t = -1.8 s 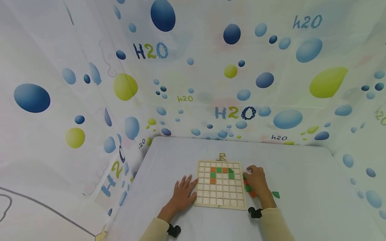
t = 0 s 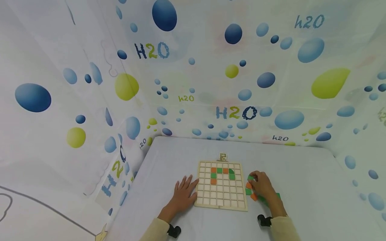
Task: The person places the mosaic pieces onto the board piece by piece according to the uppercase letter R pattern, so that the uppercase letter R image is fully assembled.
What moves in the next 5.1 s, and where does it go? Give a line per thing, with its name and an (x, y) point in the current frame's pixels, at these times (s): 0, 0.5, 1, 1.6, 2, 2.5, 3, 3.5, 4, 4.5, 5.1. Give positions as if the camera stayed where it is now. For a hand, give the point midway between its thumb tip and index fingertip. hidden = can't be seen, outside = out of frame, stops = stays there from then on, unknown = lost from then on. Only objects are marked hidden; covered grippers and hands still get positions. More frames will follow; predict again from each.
green square tile: (251, 178) (241, 177) (225, 180) (220, 182) stops
orange square tile: (256, 188) (256, 188) (256, 188) (256, 188) (256, 188) (257, 187) (258, 186) (260, 186) (259, 180) (254, 176) (250, 176)
right hand: (245, 179) (234, 176) (218, 180) (215, 183) (215, 184) (238, 182) (251, 185) (256, 185) (255, 181) (250, 176) (245, 176)

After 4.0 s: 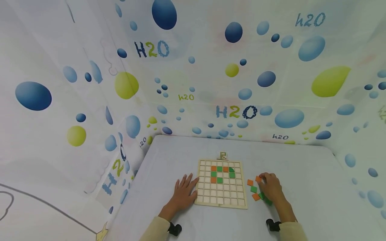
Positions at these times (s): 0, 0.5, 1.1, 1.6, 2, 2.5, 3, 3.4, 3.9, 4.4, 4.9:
orange square tile: (259, 179) (254, 174) (250, 175) (237, 178) (228, 180) stops
right hand: (255, 180) (250, 175) (245, 175) (232, 177) (223, 182) (220, 182) (223, 185) (239, 185) (259, 184) (273, 190) (273, 190)

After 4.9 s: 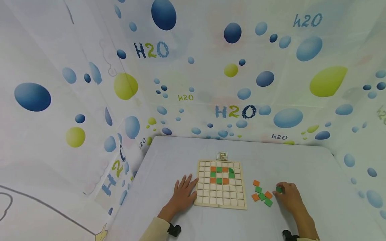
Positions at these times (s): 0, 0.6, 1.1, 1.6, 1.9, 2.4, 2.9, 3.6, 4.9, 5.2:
green quarter-circle tile: (279, 189) (278, 190) (271, 182) (249, 178) (237, 181) (232, 182) stops
right hand: (272, 190) (272, 191) (264, 183) (243, 179) (231, 182) (225, 184) (227, 184) (227, 183) (250, 181) (253, 182)

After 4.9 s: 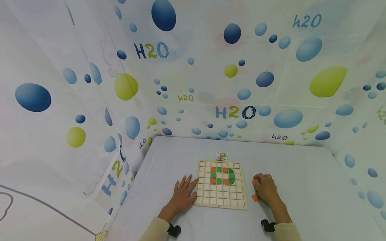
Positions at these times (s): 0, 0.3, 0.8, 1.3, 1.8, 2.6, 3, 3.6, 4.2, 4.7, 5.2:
green square tile: (259, 190) (259, 190) (264, 189) (263, 187) (263, 187) (257, 177) (239, 175) (215, 185) stops
right hand: (250, 182) (253, 183) (259, 188) (257, 188) (257, 187) (252, 177) (233, 175) (209, 186) (208, 189) (209, 189) (237, 176)

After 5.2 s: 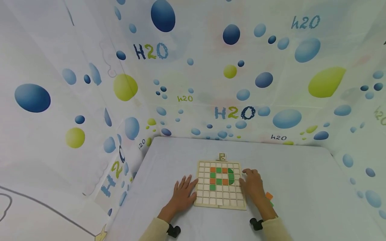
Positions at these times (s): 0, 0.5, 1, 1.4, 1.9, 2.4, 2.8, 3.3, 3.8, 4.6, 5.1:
orange square tile: (252, 180) (251, 179) (252, 180) (252, 181) (250, 186) (236, 186) (222, 186) (219, 187) stops
right hand: (237, 176) (246, 178) (247, 180) (246, 182) (245, 186) (230, 185) (215, 188) (215, 190) (214, 190) (244, 194) (264, 193)

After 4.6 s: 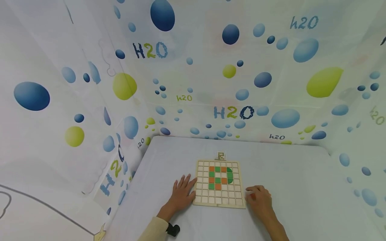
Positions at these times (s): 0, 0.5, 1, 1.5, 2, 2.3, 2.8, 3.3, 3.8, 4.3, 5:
orange square tile: (267, 193) (267, 192) (263, 190) (258, 188) (252, 186) (247, 188) (227, 191) (212, 193) stops
right hand: (242, 193) (263, 192) (257, 188) (252, 188) (248, 187) (243, 188) (221, 191) (207, 195) (207, 195) (212, 195) (260, 196)

